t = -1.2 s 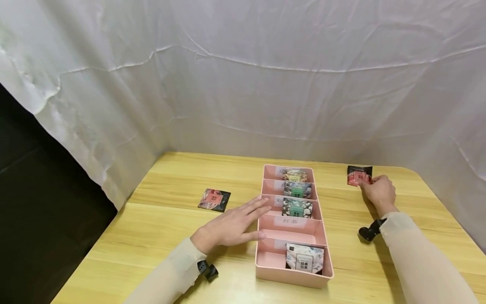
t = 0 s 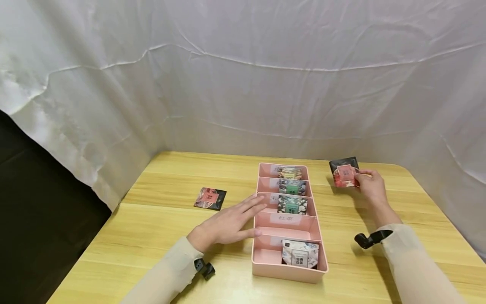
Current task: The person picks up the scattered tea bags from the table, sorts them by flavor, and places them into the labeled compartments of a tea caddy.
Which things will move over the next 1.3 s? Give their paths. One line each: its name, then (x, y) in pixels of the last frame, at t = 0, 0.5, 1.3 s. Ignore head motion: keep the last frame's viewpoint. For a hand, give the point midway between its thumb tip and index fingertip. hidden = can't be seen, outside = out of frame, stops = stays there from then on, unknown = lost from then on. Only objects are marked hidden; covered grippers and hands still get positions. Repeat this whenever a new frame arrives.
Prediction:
red and black tea bag: (345, 172) (329, 177) (307, 198)
right hand: (357, 173) (343, 170) (314, 181)

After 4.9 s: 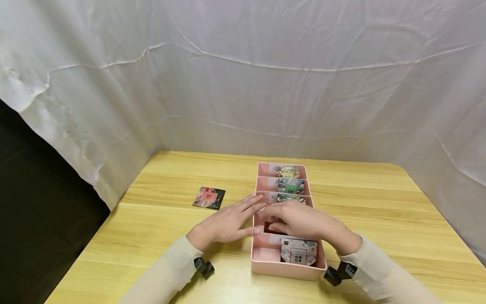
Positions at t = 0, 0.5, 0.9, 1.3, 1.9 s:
right hand: (266, 223) (276, 214) (291, 207) (299, 206) (304, 213)

